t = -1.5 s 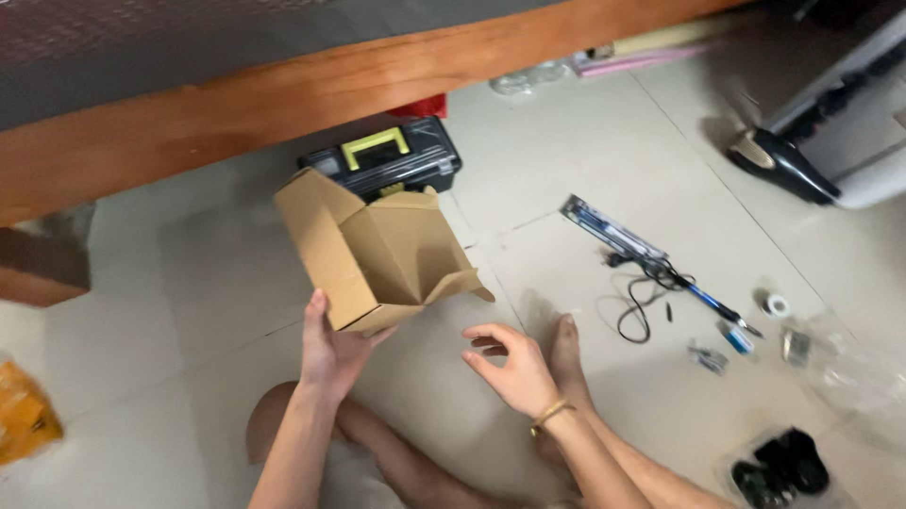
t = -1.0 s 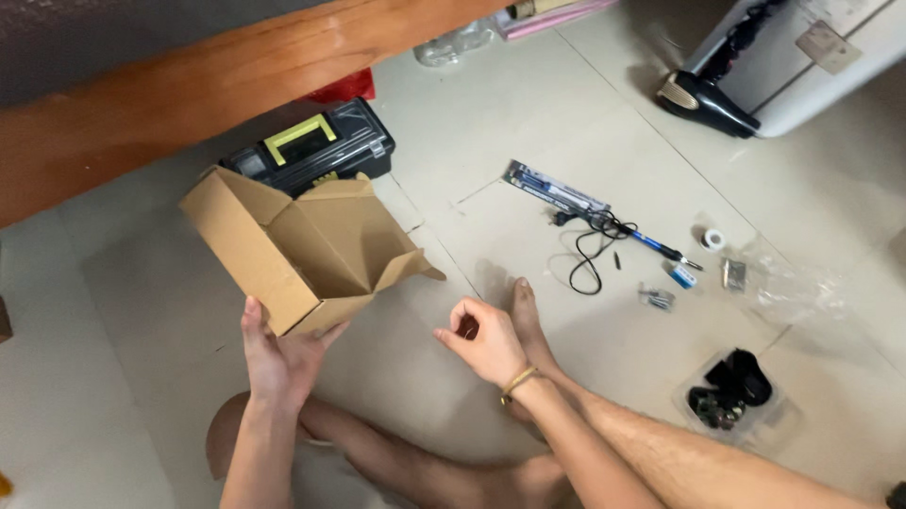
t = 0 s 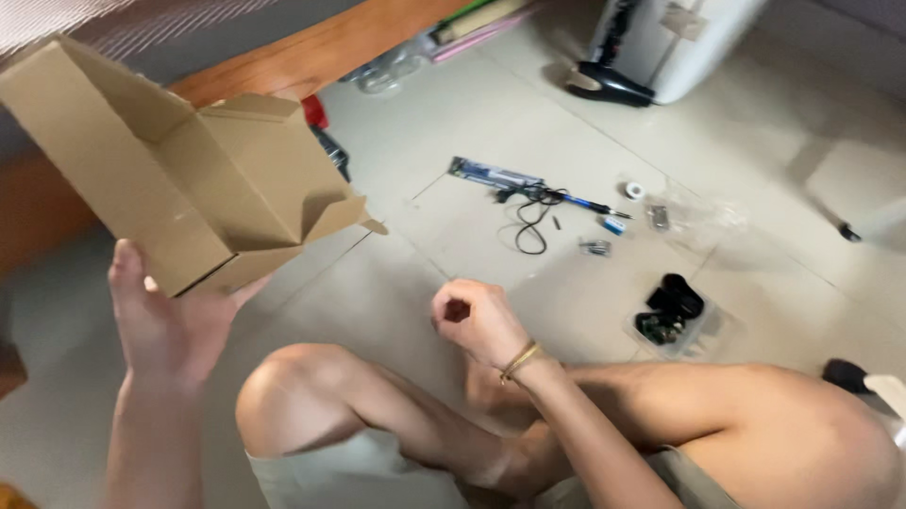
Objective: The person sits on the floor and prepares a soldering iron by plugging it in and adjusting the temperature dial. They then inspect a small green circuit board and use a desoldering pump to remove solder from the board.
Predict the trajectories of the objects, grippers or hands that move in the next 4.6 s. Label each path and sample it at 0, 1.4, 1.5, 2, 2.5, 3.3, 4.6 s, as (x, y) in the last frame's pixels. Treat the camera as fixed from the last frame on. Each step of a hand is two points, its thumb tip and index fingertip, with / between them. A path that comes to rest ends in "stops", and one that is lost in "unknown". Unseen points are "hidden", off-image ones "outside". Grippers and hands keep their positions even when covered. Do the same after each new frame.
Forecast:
brown cardboard box: (191, 177) (445, 265) (447, 265) (456, 254) (462, 257) (476, 257) (515, 251)
left hand: (122, 248)/(196, 190) (458, 281)/(395, 264) (458, 286)/(398, 267) (443, 294)/(421, 264) (472, 298)/(473, 278) (415, 252)/(428, 242) (466, 277)/(454, 254)
right hand: (435, 322)/(439, 317) (504, 325)/(504, 318) (506, 326)/(511, 313) (488, 314)/(506, 305) (490, 311)/(491, 328) (511, 286)/(510, 281) (540, 308)/(566, 291)

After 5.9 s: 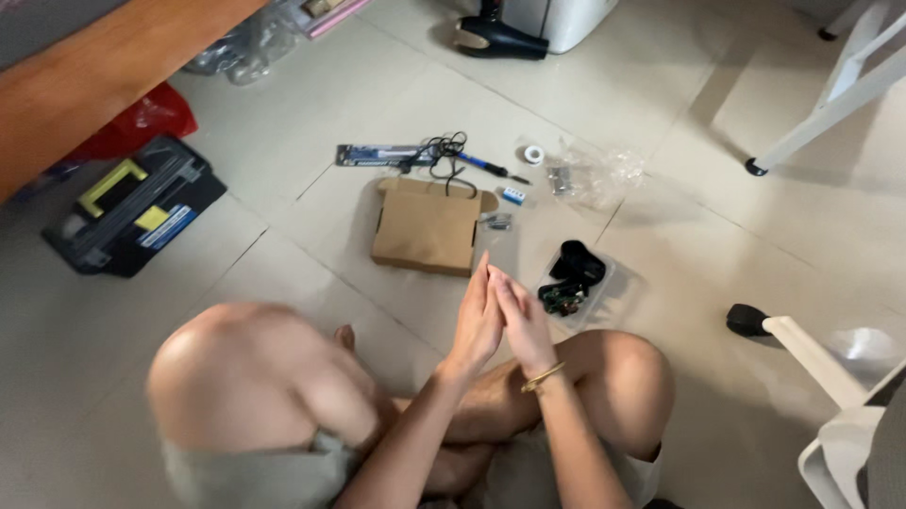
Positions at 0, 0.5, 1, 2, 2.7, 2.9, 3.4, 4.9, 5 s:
brown cardboard box: (428, 226) (428, 226) (428, 226) (428, 226) (428, 226) (428, 226) (439, 210) (479, 193) (479, 193)
left hand: (494, 276)/(489, 253) (495, 289)/(486, 250) (426, 274)/(417, 236) (433, 255)/(437, 199) (380, 216)/(374, 168) (431, 219)/(423, 185) (463, 272)/(443, 220) (493, 214)/(492, 180) (518, 205)/(515, 175)
right hand: (504, 282)/(490, 270) (521, 304)/(510, 290) (555, 232)/(534, 210) (510, 153)/(507, 146) (512, 122)/(506, 109) (530, 167)/(529, 157) (564, 229)/(563, 221) (524, 227)/(535, 211) (536, 220)/(545, 206)

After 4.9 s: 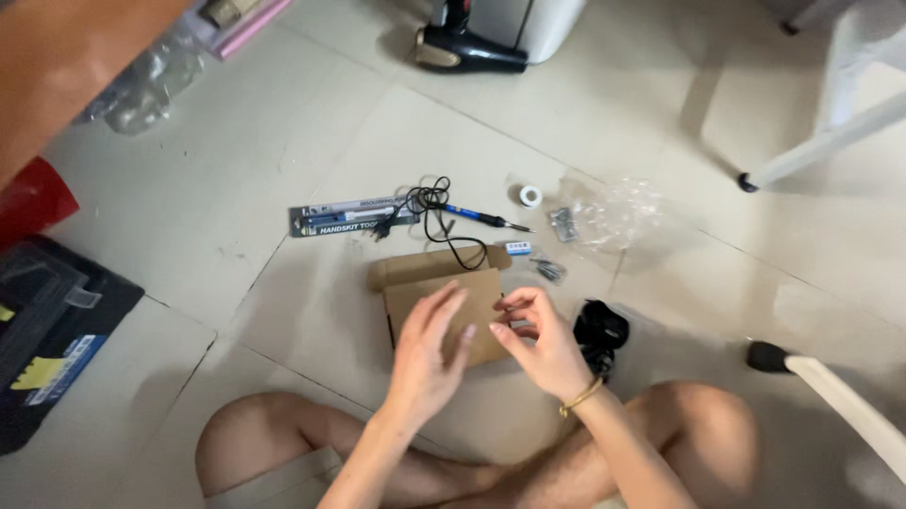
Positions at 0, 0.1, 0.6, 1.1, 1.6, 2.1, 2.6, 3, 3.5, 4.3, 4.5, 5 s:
left hand: (466, 332)/(460, 293) (499, 325)/(491, 291) (727, 162)/(766, 169) outside unknown
right hand: (502, 332)/(511, 308) (518, 330)/(525, 311) (859, 227)/outside outside unknown

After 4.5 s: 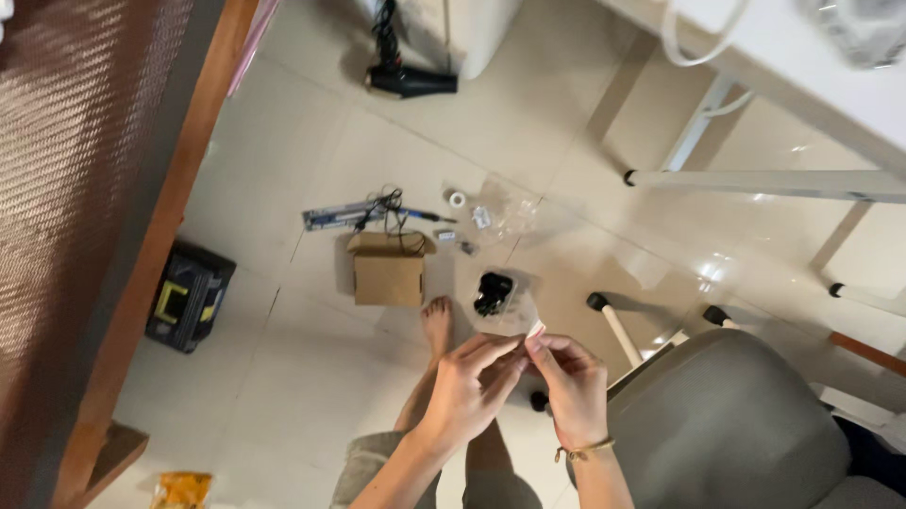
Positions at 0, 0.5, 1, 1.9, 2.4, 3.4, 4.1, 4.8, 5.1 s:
blue and black soldering iron with cord: (416, 213) (416, 213) (416, 213) (416, 213) (416, 213) (416, 213) (416, 213) (405, 201) (398, 177)
desoldering pump in blister pack: (341, 215) (341, 215) (341, 215) (341, 215) (341, 215) (341, 215) (318, 223) (318, 232) (318, 232)
small clear zip bag: (510, 320) (385, 362) (362, 373) (339, 355) (361, 335) (438, 288) (433, 312) stops
left hand: (520, 364)/(521, 340) (368, 380)/(377, 368) (350, 390)/(341, 387) (339, 340)/(336, 337) (352, 322)/(349, 320) (358, 246)/(358, 237) (358, 217)/(351, 204) (393, 206)/(397, 200) (393, 197)/(402, 191)
right hand: (537, 346)/(532, 343) (404, 369)/(403, 366) (369, 385)/(373, 381) (337, 372)/(344, 323) (353, 342)/(369, 304) (431, 286)/(445, 273) (425, 311)/(442, 293) (425, 309)/(454, 291) (409, 264)/(424, 246)

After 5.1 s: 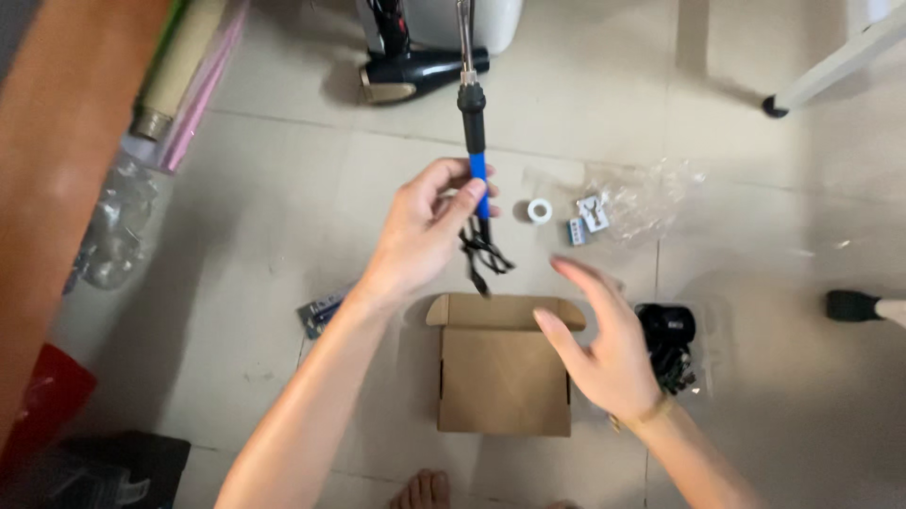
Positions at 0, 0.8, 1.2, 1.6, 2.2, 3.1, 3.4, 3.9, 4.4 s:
blue and black soldering iron with cord: (476, 148) (480, 223) (474, 263) (469, 317) (454, 315) (544, 300) (556, 263) (505, 249) (434, 227)
left hand: (480, 184)/(490, 174) (489, 228)/(501, 220) (511, 283)/(505, 261) (514, 313)/(506, 308) (493, 304)/(491, 301) (553, 293)/(567, 302) (533, 262)/(552, 252) (466, 261)/(477, 244) (360, 216)/(381, 209)
right hand: (547, 313)/(565, 265) (582, 285)/(583, 279) (594, 285)/(593, 260) (605, 285)/(589, 284) (656, 285)/(620, 300) (663, 386)/(658, 382) (617, 352)/(601, 345) (682, 302)/(654, 308) (813, 296)/(779, 313)

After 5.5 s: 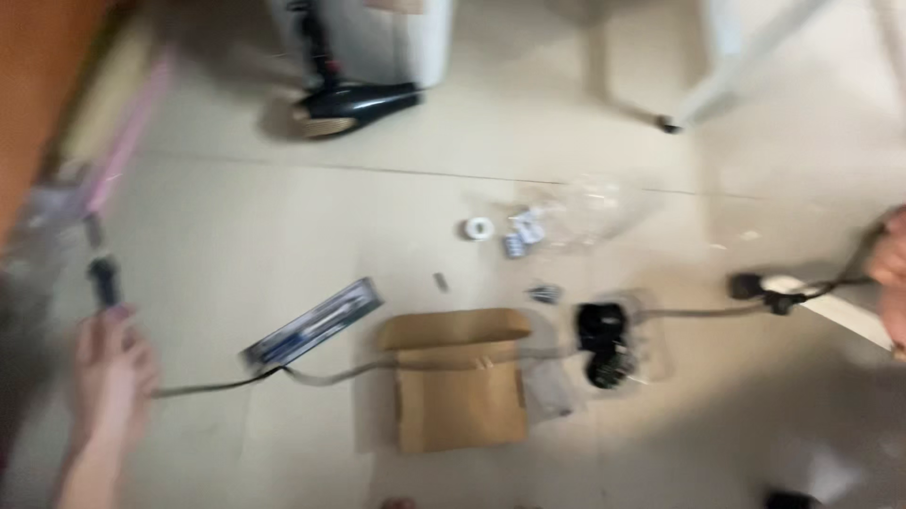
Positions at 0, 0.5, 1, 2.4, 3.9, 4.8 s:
blue and black soldering iron with cord: (108, 294) (196, 278) (306, 258) (521, 351) (391, 191) hidden
left hand: (124, 323)/(136, 315) (152, 305)/(150, 294) (273, 296)/(308, 263) (419, 328)/(447, 332) outside outside

